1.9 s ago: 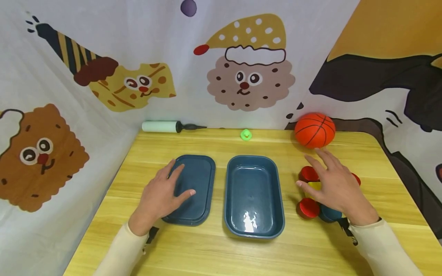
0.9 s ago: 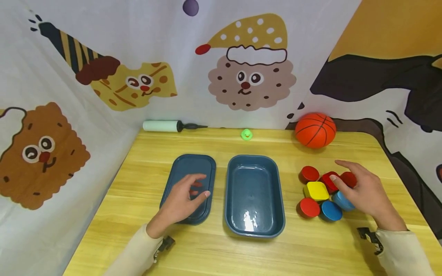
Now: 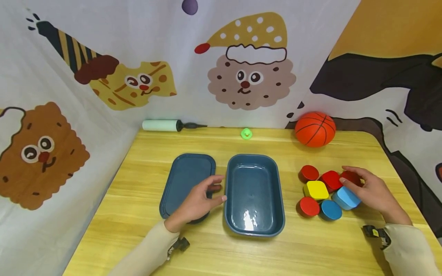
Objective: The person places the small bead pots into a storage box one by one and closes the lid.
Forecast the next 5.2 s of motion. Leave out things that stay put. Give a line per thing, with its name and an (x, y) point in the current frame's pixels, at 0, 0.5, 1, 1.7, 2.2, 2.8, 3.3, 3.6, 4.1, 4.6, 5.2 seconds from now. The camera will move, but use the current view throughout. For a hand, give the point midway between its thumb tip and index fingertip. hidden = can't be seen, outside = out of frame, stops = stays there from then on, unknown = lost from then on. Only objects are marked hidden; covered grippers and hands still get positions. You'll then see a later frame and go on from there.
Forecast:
red round bead pot: (349, 179) (351, 178) (350, 176) (343, 165) (315, 164) (280, 174) (253, 191) (242, 201) (237, 210) stops
right hand: (344, 173) (347, 173) (349, 173) (343, 161) (313, 163) (277, 175) (248, 192) (237, 204) (233, 213) (234, 212) (258, 189)

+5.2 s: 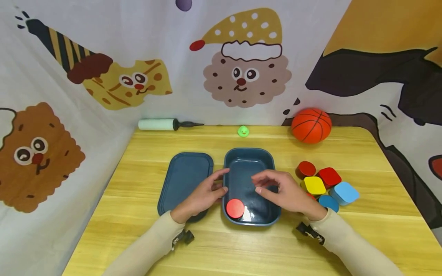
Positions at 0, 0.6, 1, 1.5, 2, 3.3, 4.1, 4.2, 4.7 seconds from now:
light blue square bead pot: (345, 194) (345, 194) (345, 194) (344, 193) (348, 190) (285, 175) (257, 199) (255, 206) (253, 208)
right hand: (256, 186) (313, 174) (338, 178) (342, 187) (346, 185) (282, 176) (252, 201) (250, 207) (250, 212)

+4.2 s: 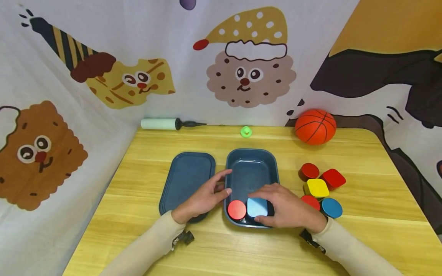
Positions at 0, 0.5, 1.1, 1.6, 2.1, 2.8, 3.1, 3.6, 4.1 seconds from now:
right hand: (253, 209) (252, 214) (265, 196) (295, 186) (319, 175) (336, 174) (336, 177) (336, 177) (338, 170)

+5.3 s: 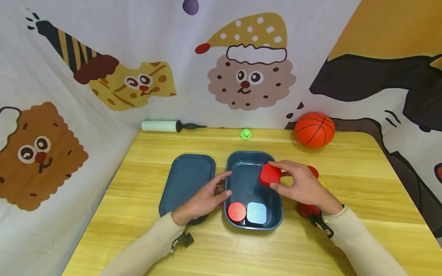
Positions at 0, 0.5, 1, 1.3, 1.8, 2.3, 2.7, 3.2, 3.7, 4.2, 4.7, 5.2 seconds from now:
red square bead pot: (271, 176) (252, 183) (241, 191) (237, 194) stops
right hand: (272, 176) (252, 184) (241, 191) (238, 193) (238, 192) (246, 186) (265, 180) (295, 175) (317, 182) (333, 192) (330, 207) (331, 210)

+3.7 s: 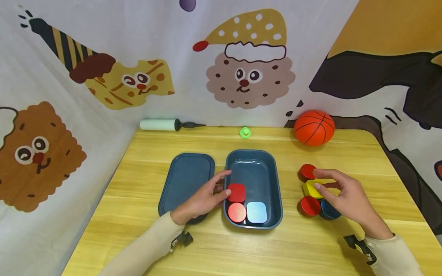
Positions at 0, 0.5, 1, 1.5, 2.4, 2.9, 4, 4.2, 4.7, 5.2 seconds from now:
blue round bead pot: (329, 210) (329, 210) (330, 208) (332, 208) (319, 184) (289, 178) (255, 191) stops
right hand: (316, 180) (332, 191) (329, 206) (331, 208) (319, 183) (289, 177) (253, 193) (252, 195) (252, 197) (257, 191)

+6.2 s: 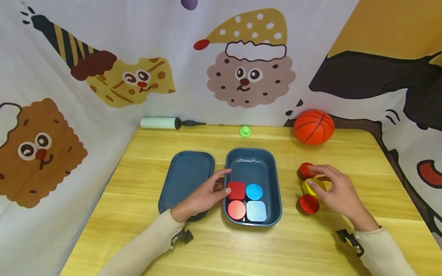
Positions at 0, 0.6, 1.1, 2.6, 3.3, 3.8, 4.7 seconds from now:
yellow square bead pot: (315, 187) (315, 187) (315, 189) (295, 170) (266, 166) (246, 168) (236, 176)
right hand: (310, 176) (321, 185) (320, 189) (299, 171) (268, 164) (249, 168) (238, 175)

